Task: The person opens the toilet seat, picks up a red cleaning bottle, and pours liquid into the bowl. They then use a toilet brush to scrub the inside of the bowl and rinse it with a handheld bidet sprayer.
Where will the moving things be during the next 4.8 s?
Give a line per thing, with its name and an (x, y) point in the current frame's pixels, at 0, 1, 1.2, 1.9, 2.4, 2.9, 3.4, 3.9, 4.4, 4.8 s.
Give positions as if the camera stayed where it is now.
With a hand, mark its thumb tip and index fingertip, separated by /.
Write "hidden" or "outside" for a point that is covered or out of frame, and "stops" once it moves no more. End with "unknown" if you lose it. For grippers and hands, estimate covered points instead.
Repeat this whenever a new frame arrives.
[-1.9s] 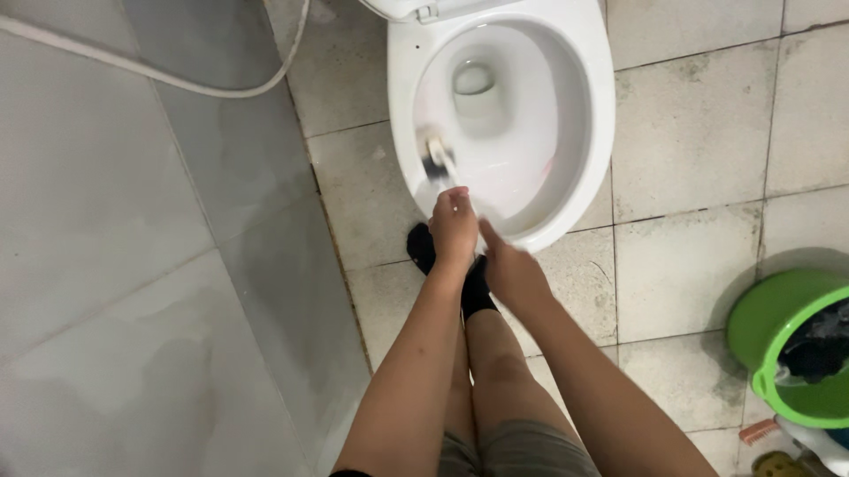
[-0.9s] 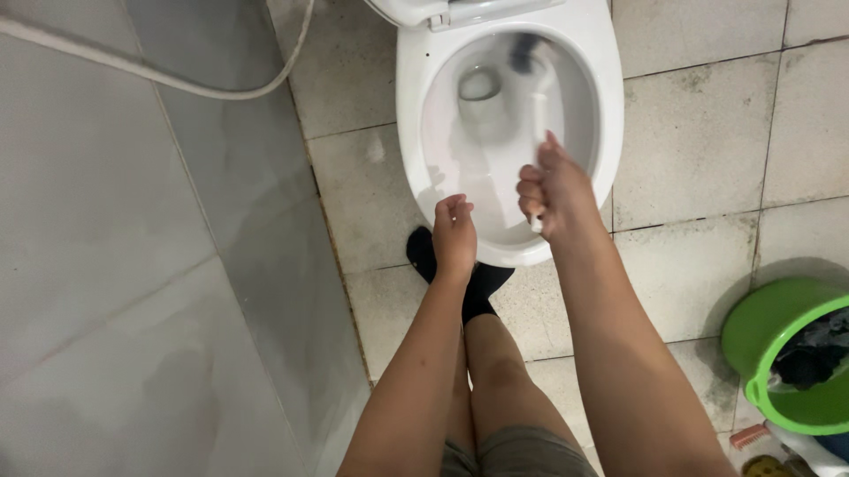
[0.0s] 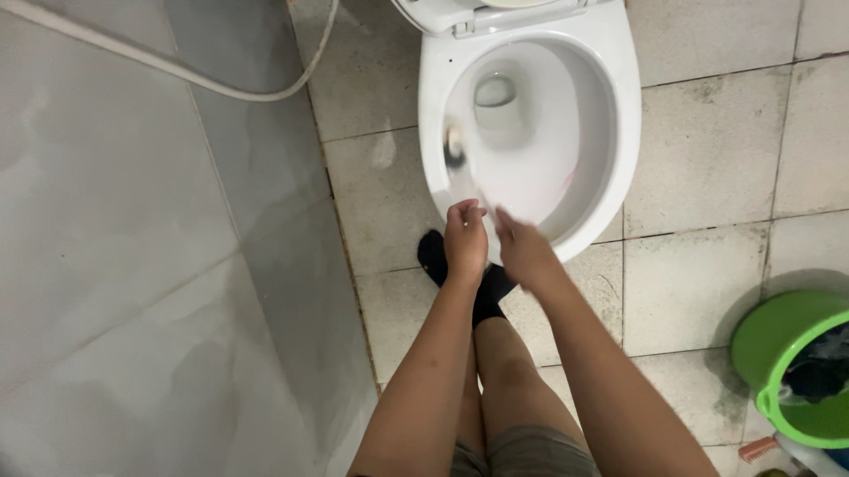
white toilet brush: (475, 188) (486, 180) (498, 214) (575, 133) (625, 152) (516, 193) (508, 189) (501, 133) (493, 129) (500, 187)
left hand: (474, 207)/(475, 203) (465, 213)/(468, 209) (480, 213)/(482, 212) (563, 222)/(562, 218) (580, 212)/(579, 209) (529, 213)/(518, 210) (512, 206)/(521, 200) (529, 214)/(537, 214) (511, 216)/(520, 216) (512, 213)/(513, 213)
right hand: (501, 224)/(499, 206) (503, 226)/(504, 201) (529, 270)/(522, 242) (618, 181)/(601, 145) (684, 211)/(658, 165) (556, 211)/(541, 193) (542, 210)/(533, 197) (530, 160)/(526, 143) (512, 165)/(513, 145) (539, 227)/(527, 195)

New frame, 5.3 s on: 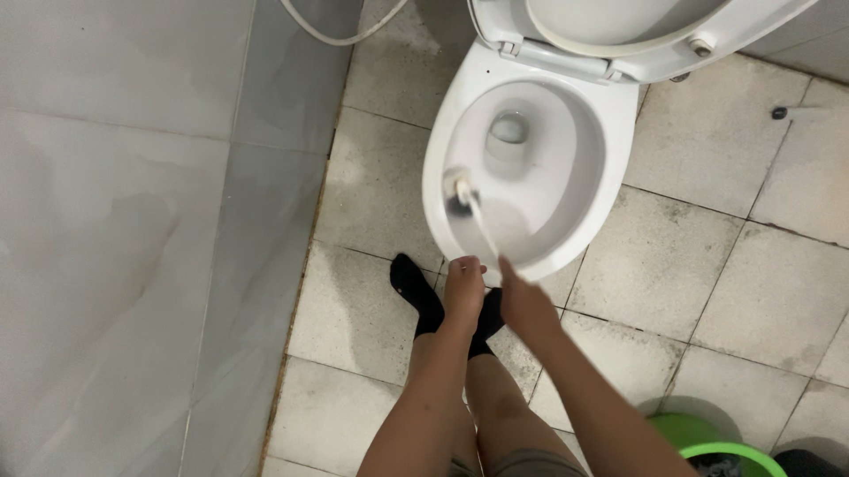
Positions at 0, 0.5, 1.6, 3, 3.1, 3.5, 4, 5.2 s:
white toilet brush: (484, 232) (493, 165) (555, 167) (575, 187) (573, 184) (486, 252) (482, 190) (536, 281)
left hand: (473, 258)/(474, 260) (472, 260)/(472, 261) (473, 271)/(475, 273) (491, 266)/(492, 269) (491, 267)/(492, 270) (480, 264)/(481, 266) (464, 255)/(467, 255) (489, 269)/(489, 268)
right hand: (505, 282)/(503, 256) (498, 210)/(503, 190) (596, 209)/(584, 179) (611, 254)/(601, 214) (602, 250)/(595, 212) (519, 302)/(512, 271) (493, 229)/(495, 206) (568, 341)/(560, 304)

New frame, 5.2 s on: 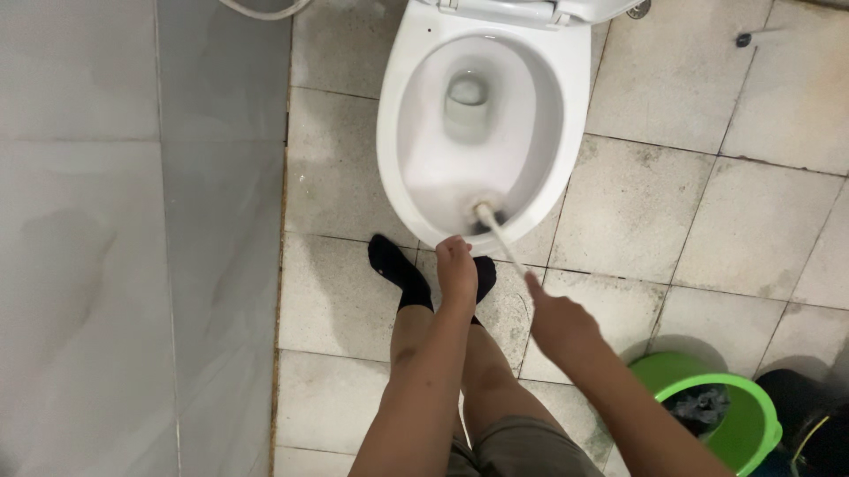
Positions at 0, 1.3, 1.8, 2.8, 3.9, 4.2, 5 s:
white toilet brush: (507, 246) (578, 140) (550, 182) (519, 193) (492, 178) (528, 170) (483, 159)
left hand: (459, 240)/(461, 239) (439, 228)/(445, 227) (433, 216)/(438, 218) (425, 230)/(431, 230) (425, 244)/(432, 247) (429, 248)/(435, 247) (424, 253)/(430, 250)
right hand: (543, 303)/(533, 267) (597, 118)/(614, 124) (576, 161)/(584, 169) (550, 189)/(540, 195) (531, 173)/(510, 172) (564, 164)/(556, 161) (519, 159)/(506, 163)

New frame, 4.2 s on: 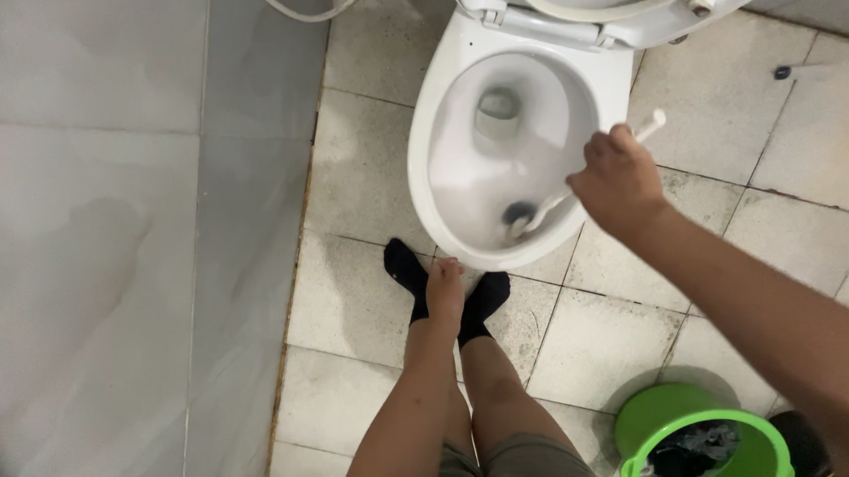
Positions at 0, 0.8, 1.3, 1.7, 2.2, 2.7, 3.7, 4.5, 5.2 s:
white toilet brush: (562, 195) (516, 180) (588, 177) (532, 212) (579, 192) (562, 201) (487, 202) (476, 187) (486, 185)
left hand: (452, 262)/(457, 261) (447, 267)/(452, 264) (450, 268)/(454, 267) (452, 267)/(457, 268) (453, 267)/(457, 266) (451, 267)/(455, 265) (453, 266)/(457, 265) (431, 120)/(440, 120) outside
right hand: (600, 192)/(592, 188) (553, 183)/(539, 185) (626, 176)/(631, 178) (568, 206)/(569, 208) (619, 187)/(615, 188) (599, 195)/(596, 198) (523, 239)/(519, 222) (481, 221)/(488, 208) (484, 219)/(496, 209)

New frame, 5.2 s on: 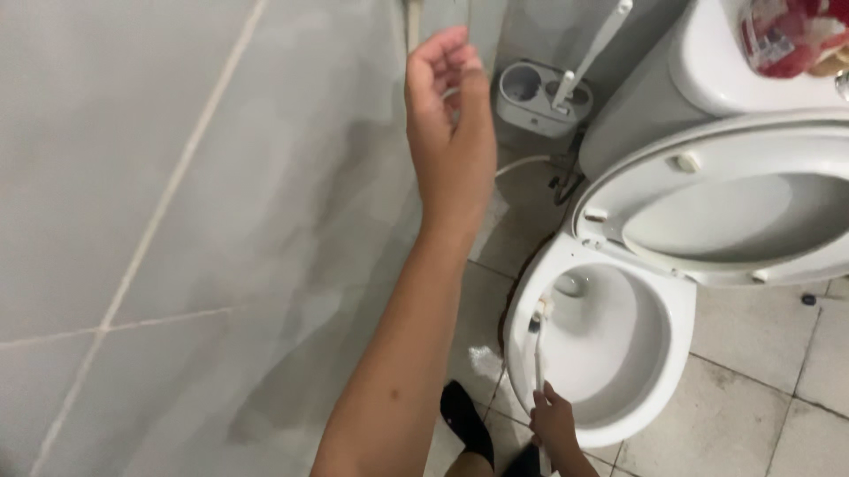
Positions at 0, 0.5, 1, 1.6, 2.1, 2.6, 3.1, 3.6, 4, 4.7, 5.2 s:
white toilet brush: (539, 360) (543, 356) (542, 349) (532, 373) (539, 385) (548, 396) (529, 348) (532, 411) (558, 312) (542, 333) (570, 326)
white handheld bidet sprayer: hidden hidden hidden (576, 332) (527, 412) (513, 398) (517, 406) (508, 391) (509, 393) (507, 377) (533, 359)
left hand: (475, 65)/(462, 32) outside outside (575, 353)/(568, 310) (528, 426)/(511, 406) (516, 408)/(496, 399) (525, 421)/(493, 411) (515, 404)/(489, 393) (515, 405)/(492, 394) (507, 387)/(494, 375) (533, 367)/(520, 359)
right hand: (535, 394)/(544, 384) (534, 382)/(541, 374) (535, 379)/(543, 369) (531, 402)/(535, 389) (542, 427)/(542, 411) (556, 446)/(553, 425) (538, 391)/(540, 374) (559, 466)/(554, 435) (557, 340)/(556, 333) (553, 366)/(547, 355) (569, 354)/(562, 335)

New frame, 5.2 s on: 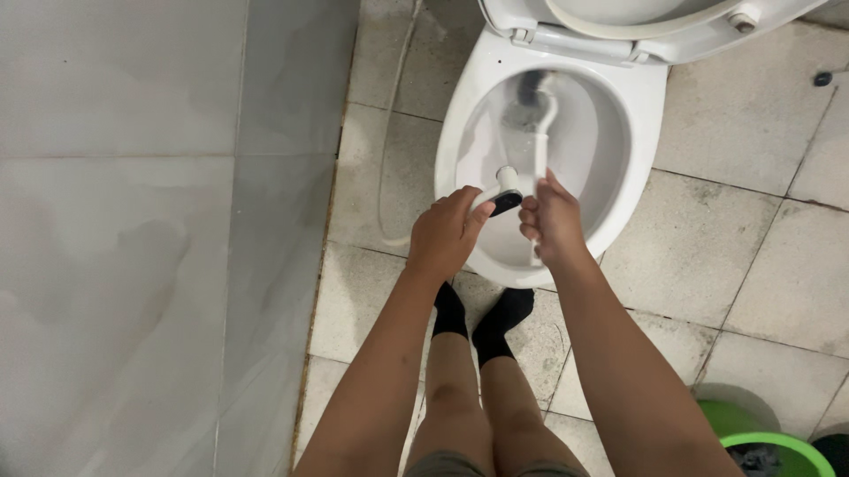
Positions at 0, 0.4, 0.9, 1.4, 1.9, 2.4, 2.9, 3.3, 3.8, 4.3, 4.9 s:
white toilet brush: (541, 151) (513, 267) (510, 161) (506, 231) (511, 268) (500, 222) (580, 275) (507, 178) (607, 258) (591, 226) (558, 196)
white handheld bidet sprayer: (492, 196) (480, 221) (474, 244) (465, 257) (456, 277) (480, 276) (494, 277) (484, 284) (482, 266) (497, 274) (505, 271)
left hand: (490, 204)/(480, 201) (484, 231)/(466, 225) (484, 254)/(457, 253) (477, 268)/(448, 262) (472, 297)/(440, 278) (485, 290)/(469, 272) (501, 285)/(476, 281) (491, 294)/(468, 286) (485, 268)/(467, 267) (499, 277)/(479, 278) (509, 274)/(485, 275)
right hand: (542, 183)/(536, 165) (541, 308)/(535, 275) (513, 201)/(518, 186) (527, 284)/(527, 250) (555, 313)/(543, 284) (526, 259)/(522, 237) (629, 316)/(613, 297) (517, 216)/(518, 198) (658, 294)/(636, 267) (628, 283)/(621, 249) (584, 245)/(582, 219)

